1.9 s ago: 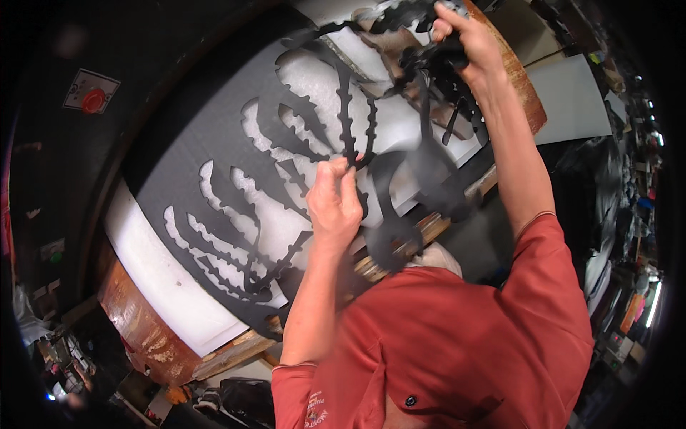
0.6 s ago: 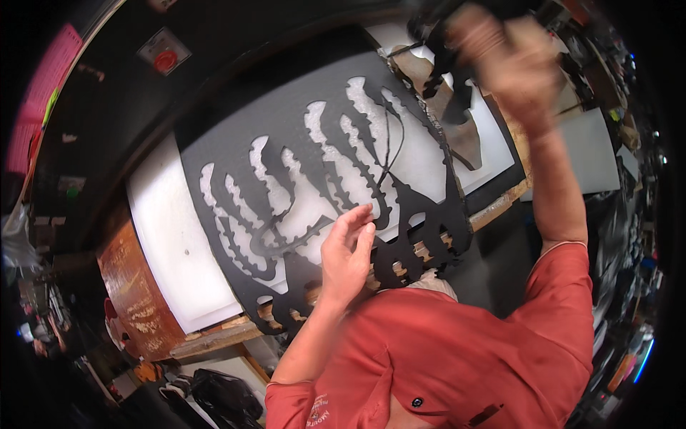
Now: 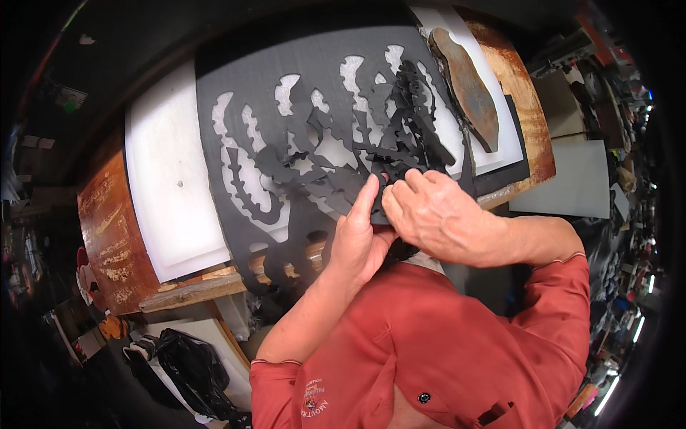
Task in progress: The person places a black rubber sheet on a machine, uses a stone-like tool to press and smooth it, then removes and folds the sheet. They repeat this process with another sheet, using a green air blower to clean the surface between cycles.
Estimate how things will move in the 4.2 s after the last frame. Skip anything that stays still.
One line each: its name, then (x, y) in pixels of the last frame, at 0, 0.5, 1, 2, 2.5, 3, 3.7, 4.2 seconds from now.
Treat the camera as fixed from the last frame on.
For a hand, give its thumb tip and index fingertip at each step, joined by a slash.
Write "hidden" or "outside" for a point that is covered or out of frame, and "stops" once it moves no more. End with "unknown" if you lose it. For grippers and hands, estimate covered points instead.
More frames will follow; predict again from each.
bunch of black notched rubber straps: (375, 172) (367, 200) (369, 205) (246, 212) (76, 240) (128, 227) (117, 235) (117, 235)
black rubber sheet with cutouts: (316, 123) (316, 123) (316, 123) (316, 123) (316, 123) (316, 123) (313, 126) (323, 142)
left hand: (364, 177)/(391, 176) (360, 218)/(362, 197) (373, 223)/(376, 203) (265, 233)/(268, 213) (67, 237)/(77, 217) (125, 243)/(130, 241) (262, 104)/(234, 80) (281, 169)/(254, 130)
right hand: (409, 215)/(404, 200) (401, 257)/(392, 227) (405, 237)/(404, 210) (291, 246)/(256, 228) (255, 193)/(232, 177) (313, 159)/(295, 153) (298, 197)/(284, 188) (453, 101)/(477, 69)

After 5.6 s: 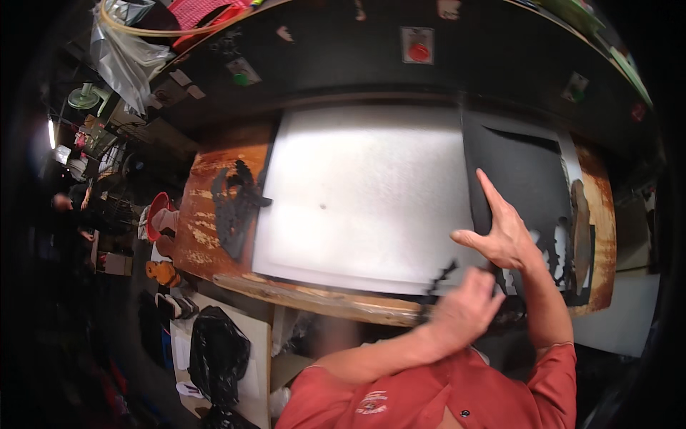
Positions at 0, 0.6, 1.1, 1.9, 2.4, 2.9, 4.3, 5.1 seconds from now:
black rubber sheet with cutouts: (525, 204) (573, 306) (558, 351) (555, 345) (552, 349) (551, 345) (554, 342) (541, 361)
green air blower gun: hidden (263, 2) (269, 41) (296, 163) (450, 161) (360, 190) (305, 167) (423, 239)
left hand: (494, 295)/(490, 269) (229, 17)/(231, 12) unknown
right hand: (471, 225)/(487, 182) (540, 384)/(559, 370) (540, 417)/(548, 409) (531, 409)/(550, 403) (536, 415)/(549, 403) (527, 411)/(540, 405) (530, 412)/(545, 405) outside

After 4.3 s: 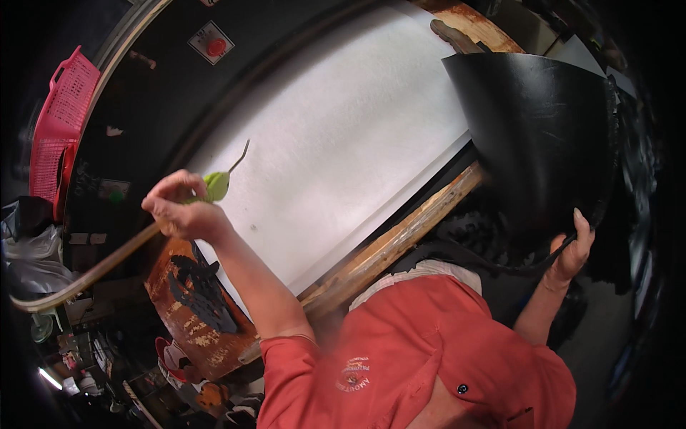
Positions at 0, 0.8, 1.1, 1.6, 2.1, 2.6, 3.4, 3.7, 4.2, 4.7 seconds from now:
black rubber sheet with cutouts: (536, 156) (542, 177) (542, 188) (539, 193) (536, 187) (541, 155) (506, 104) (483, 167) (378, 154) (364, 173)
green air blower gun: (214, 187) (320, 170) (279, 158) (307, 96) (333, 131) (272, 228) (215, 221) (217, 244) (231, 250) (211, 192)
left hand: (143, 208)/(175, 179) (250, 157)/(297, 147) (227, 146)/(266, 134) (255, 64)/(292, 58) (290, 82)/(323, 90) (217, 232)/(247, 216) (307, 66)/(310, 92) (344, 107)/(336, 120) (356, 148)/(334, 130) (186, 176)/(212, 164)
right hand: (570, 218)/(577, 203) (587, 241)/(588, 233) (585, 247)/(586, 242) (580, 247)/(580, 244) (581, 233)/(581, 227) (581, 201)/(586, 186) (544, 140)/(546, 126) (502, 132)/(497, 125) (394, 160)/(393, 152) (365, 181)/(355, 165)

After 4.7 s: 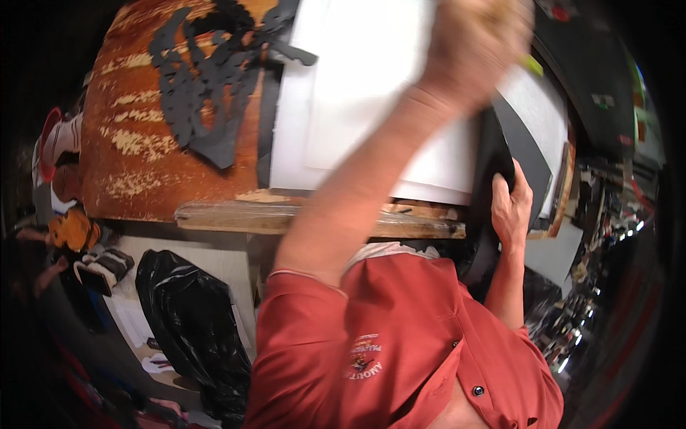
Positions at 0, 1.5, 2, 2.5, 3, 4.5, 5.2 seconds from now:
black rubber sheet with cutouts: (504, 172) (515, 195) (520, 192) (545, 196) (544, 206) (508, 248) (506, 254)
green air blower gun: (531, 64) outside stops
white plastic cutting board: (429, 134) (429, 134) (466, 123) (494, 120) (496, 120) (398, 161) (373, 155)
left hand: (525, 13)/(523, 39) (372, 168)/(358, 150) (358, 212)/(352, 199) (386, 214)/(392, 223) (391, 191)/(392, 172) (271, 319)/(275, 309) (233, 283)/(229, 277)
right hand: (501, 178)/(500, 157) (528, 188)/(524, 186) (530, 196)/(526, 189) (556, 208)/(550, 205) (556, 213)/(550, 211) (505, 259)/(504, 255) (504, 263)/(506, 264)

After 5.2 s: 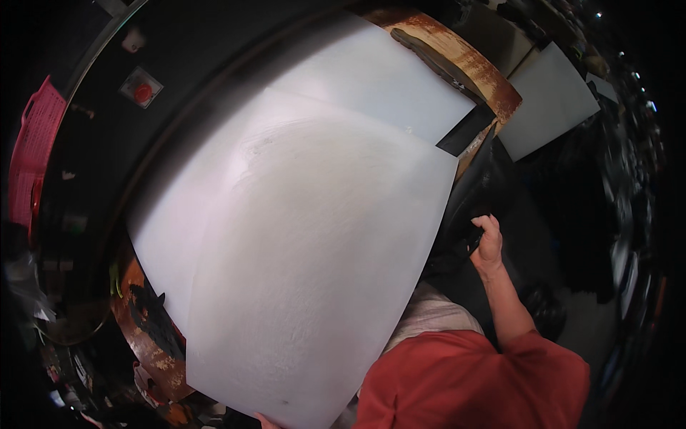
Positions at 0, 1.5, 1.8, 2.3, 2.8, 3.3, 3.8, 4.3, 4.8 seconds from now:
black rubber sheet with cutouts: (466, 209) hidden hidden hidden (473, 247) (471, 240) (467, 231) (453, 239) (432, 254)
white plastic cutting board: (305, 247) (319, 165) (309, 177) (314, 191) (310, 213) (325, 253) (321, 252) (316, 243) (309, 259)
left hand: (274, 400)/(277, 397) (409, 122)/(386, 89) (414, 122)/(396, 87) (243, 183)/(219, 171) (246, 292)/(219, 280) (253, 409)/(251, 423) (244, 416)/(260, 420) (248, 405)/(260, 398) (257, 392)/(266, 382)
right hand: (474, 221)/(477, 218) (466, 248)/(460, 236) (467, 245)/(460, 233) (471, 238)/(464, 226) (476, 239)/(472, 228) (474, 228)/(467, 219) (470, 218)/(459, 201) (462, 200)/(449, 201) (440, 213)/(422, 207)

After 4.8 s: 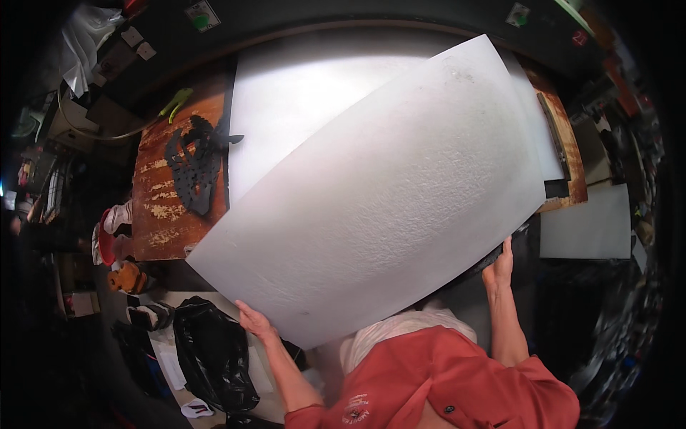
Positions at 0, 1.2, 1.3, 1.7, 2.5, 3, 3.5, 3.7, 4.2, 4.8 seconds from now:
black rubber sheet with cutouts: (482, 263) hidden hidden hidden (476, 359) (525, 342) (552, 322) (562, 318) (577, 281) (585, 251)
white plastic cutting board: (391, 204) (473, 256) (482, 260) (503, 294) (538, 288) (557, 225) (559, 171) (560, 157) (560, 150) (572, 159)
left hand: (236, 302)/(247, 299) (416, 241)/(407, 222) (459, 236)/(454, 218) (551, 261)/(547, 253) (593, 271)/(587, 270) (592, 219)/(590, 217) (587, 160)/(582, 155) (586, 148)/(581, 143) (585, 140)/(579, 136) (597, 166)/(596, 167)
right hand: (508, 233)/(495, 222) (528, 346)/(521, 332) (523, 353)/(519, 341) (481, 380)/(478, 372) (486, 367)/(482, 358) (529, 368)/(517, 365) (560, 351)/(549, 349) (571, 338)/(560, 336) (591, 304)/(580, 305) (598, 275)/(592, 277)

